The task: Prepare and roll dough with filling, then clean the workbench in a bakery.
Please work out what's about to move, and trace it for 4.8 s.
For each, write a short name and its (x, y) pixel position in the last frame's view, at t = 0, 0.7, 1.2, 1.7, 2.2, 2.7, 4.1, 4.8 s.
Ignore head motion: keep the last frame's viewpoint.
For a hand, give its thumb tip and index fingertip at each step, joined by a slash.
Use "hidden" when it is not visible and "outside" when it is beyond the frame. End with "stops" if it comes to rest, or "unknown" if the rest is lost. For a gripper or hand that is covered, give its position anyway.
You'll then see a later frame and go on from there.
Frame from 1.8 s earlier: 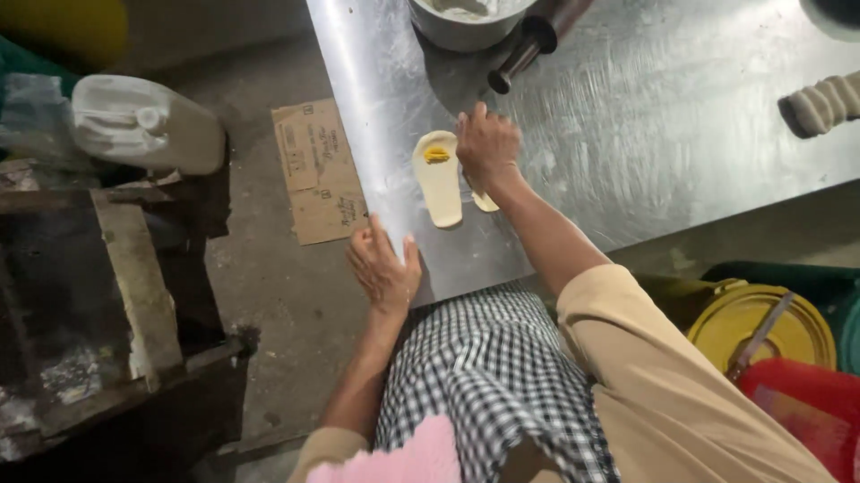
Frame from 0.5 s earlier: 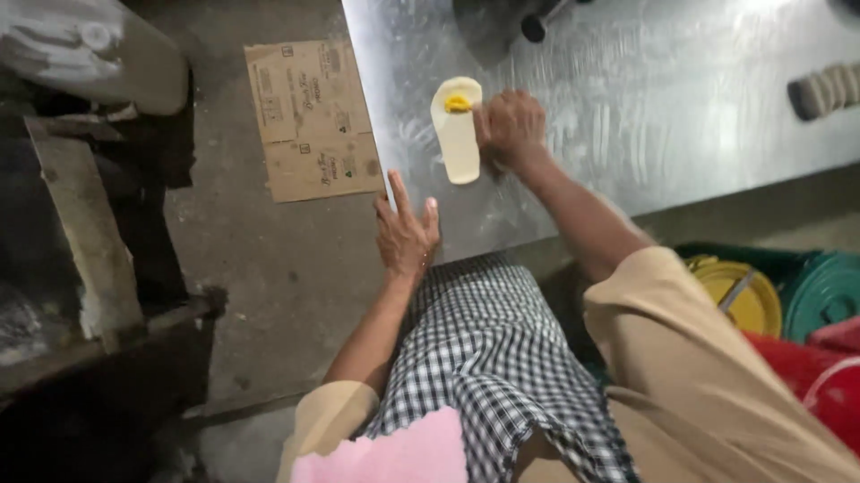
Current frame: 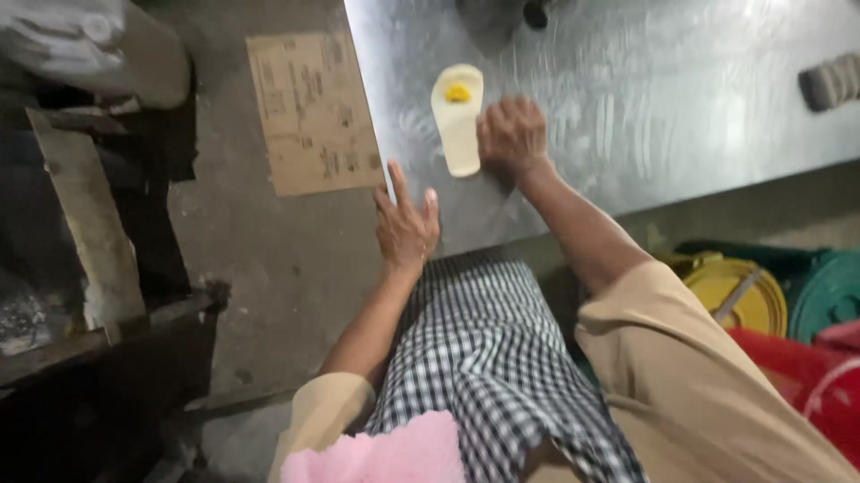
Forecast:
filled dough piece: hidden (521, 198) (513, 205) (852, 87) (816, 105) stops
dough strip with yellow filling: (458, 118) (458, 118) (458, 118) (458, 118) (458, 118) (461, 154) (462, 160) (464, 188)
left hand: (432, 190)/(386, 157) (436, 190)/(391, 157) (447, 193)/(415, 157) (457, 195)/(412, 164) (435, 123)/(432, 106) (440, 106)/(448, 106) (453, 184)/(459, 152) (416, 212)/(377, 195)
right hand: (484, 111)/(495, 120) (496, 224)/(519, 174) (542, 223)/(545, 180) outside (641, 124)/(630, 115) (487, 114)/(484, 108) (449, 87)/(456, 82) (432, 102)/(447, 111)

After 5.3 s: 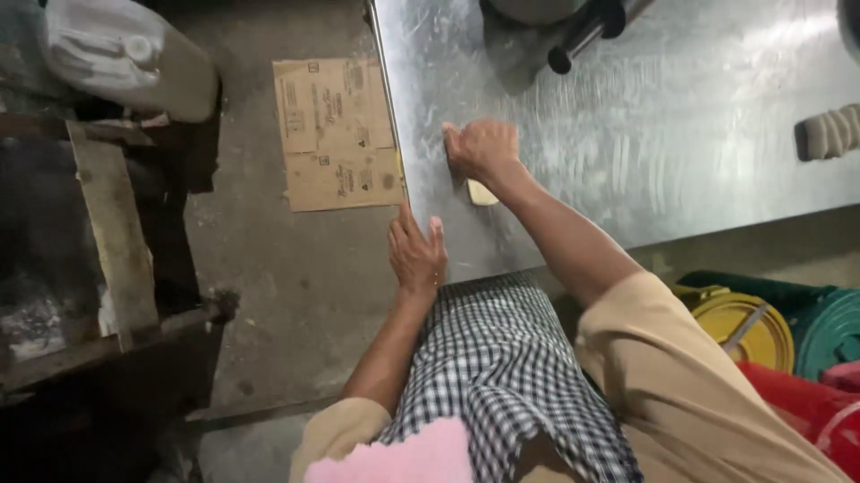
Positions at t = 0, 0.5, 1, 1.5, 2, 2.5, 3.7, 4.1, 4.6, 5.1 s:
dough strip with yellow filling: (480, 189) hidden hidden hidden (511, 259) hidden (755, 355) (722, 330) (810, 252) hidden
bunch of dough rolls: (833, 133) (833, 133) (833, 133) (833, 133) (833, 133) (833, 133) (833, 133) (833, 133) (833, 133) (637, 148)
left hand: (434, 216)/(399, 198) (434, 210)/(401, 191) (433, 206)/(400, 187) (430, 221)/(401, 206) (428, 214)/(394, 201) (415, 214)/(396, 203) (786, 244)/(804, 221) (800, 167)/(820, 135) (799, 180)/(805, 138) (735, 164)/(737, 129)
right hand: (449, 120)/(466, 140) (458, 131)/(470, 140) (453, 154)/(474, 171) (455, 178)/(468, 185) (482, 306)/(500, 259) (466, 228)/(490, 176) (750, 352)/(756, 348) (732, 330)/(726, 320) (806, 251)/(806, 245) (784, 162)/(797, 145)

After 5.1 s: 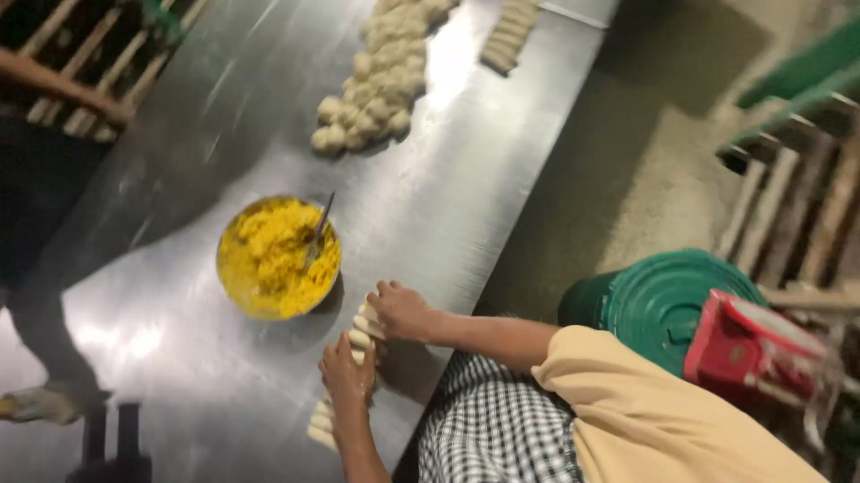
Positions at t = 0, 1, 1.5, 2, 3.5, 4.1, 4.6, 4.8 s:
bunch of dough rolls: (349, 368) (350, 386) (368, 356) (367, 365) (536, 319) (717, 211) (688, 106) (649, 36)
left hand: (372, 345)/(346, 330) (360, 408)/(327, 400) (356, 394)/(341, 376) (365, 373)/(346, 347) (523, 345)/(503, 314) (677, 178)/(662, 172) (531, 211)/(536, 209) (459, 306)/(461, 301)
right hand: (378, 326)/(376, 302) (378, 337)/(347, 325) (372, 370)/(349, 368) (366, 343)/(356, 330) (582, 329)/(531, 293) (749, 205)/(673, 193) (733, 90)/(676, 85) (704, 31)/(655, 27)

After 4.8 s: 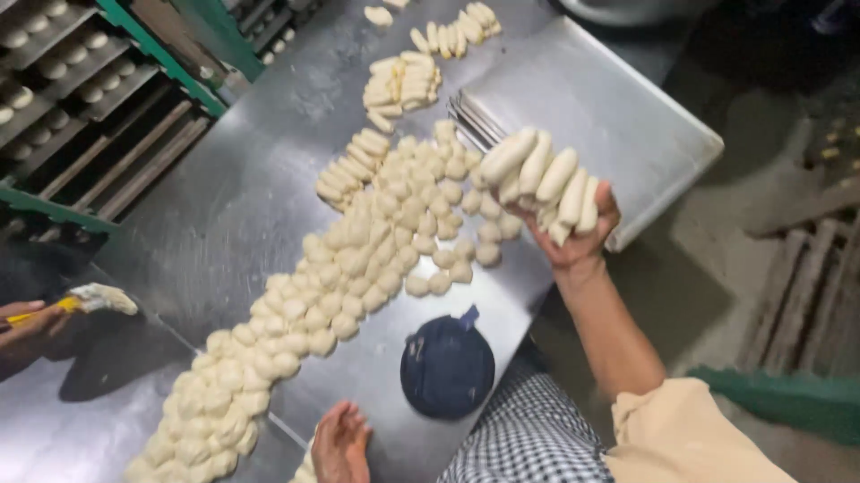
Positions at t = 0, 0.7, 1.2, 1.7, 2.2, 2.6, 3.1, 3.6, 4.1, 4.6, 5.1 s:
bunch of dough rolls: (543, 181) (483, 7) stops
bunch of dough rolls: (306, 468) (306, 468) (306, 468) (365, 292) (352, 281) (258, 315) (340, 295) (334, 256) (311, 220) (338, 109) outside
left hand: (331, 414)/(341, 405) (377, 475)/(382, 457) (394, 414)/(392, 412) (380, 304)/(358, 299) (402, 251)/(388, 230) (360, 275)/(350, 260) (385, 289)/(357, 282) (387, 272)/(354, 251) (352, 249)/(345, 215) (334, 173)/(310, 153) (318, 359)/(314, 350)
right hand: (620, 185)/(562, 164) (554, 29)/(519, 57) (412, 46)/(399, 60) (404, 219)/(386, 215) (401, 218)/(391, 218) (363, 260)/(341, 246) (376, 267)/(369, 251) (371, 262)/(345, 241) (359, 176)/(338, 215) (426, 90)/(356, 121) unknown

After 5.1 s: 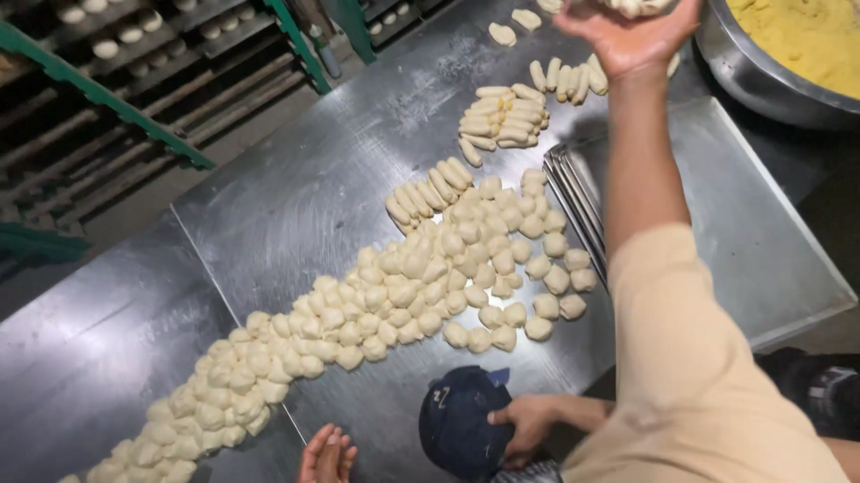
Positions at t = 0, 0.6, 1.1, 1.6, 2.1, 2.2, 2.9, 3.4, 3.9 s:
bunch of dough rolls: (525, 132) outside hidden hidden hidden hidden hidden hidden hidden
left hand: (335, 437)/(331, 425) (359, 463)/(353, 453) outside/(419, 480) (525, 465)/(516, 458) outside/(403, 480) outside/(405, 472) unknown

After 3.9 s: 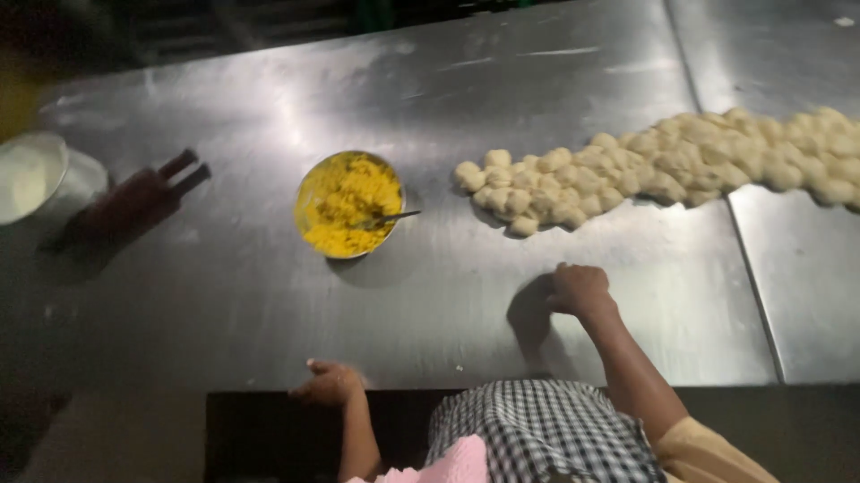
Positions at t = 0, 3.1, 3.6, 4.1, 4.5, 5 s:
yellow-handled pastry brush: hidden outside (48, 134) (45, 132) (81, 247) (163, 308)
right hand: (553, 305)/(565, 284) outside (64, 141)/(56, 134) (49, 125)/(54, 121) (88, 234)/(92, 233) (168, 295)/(168, 294)

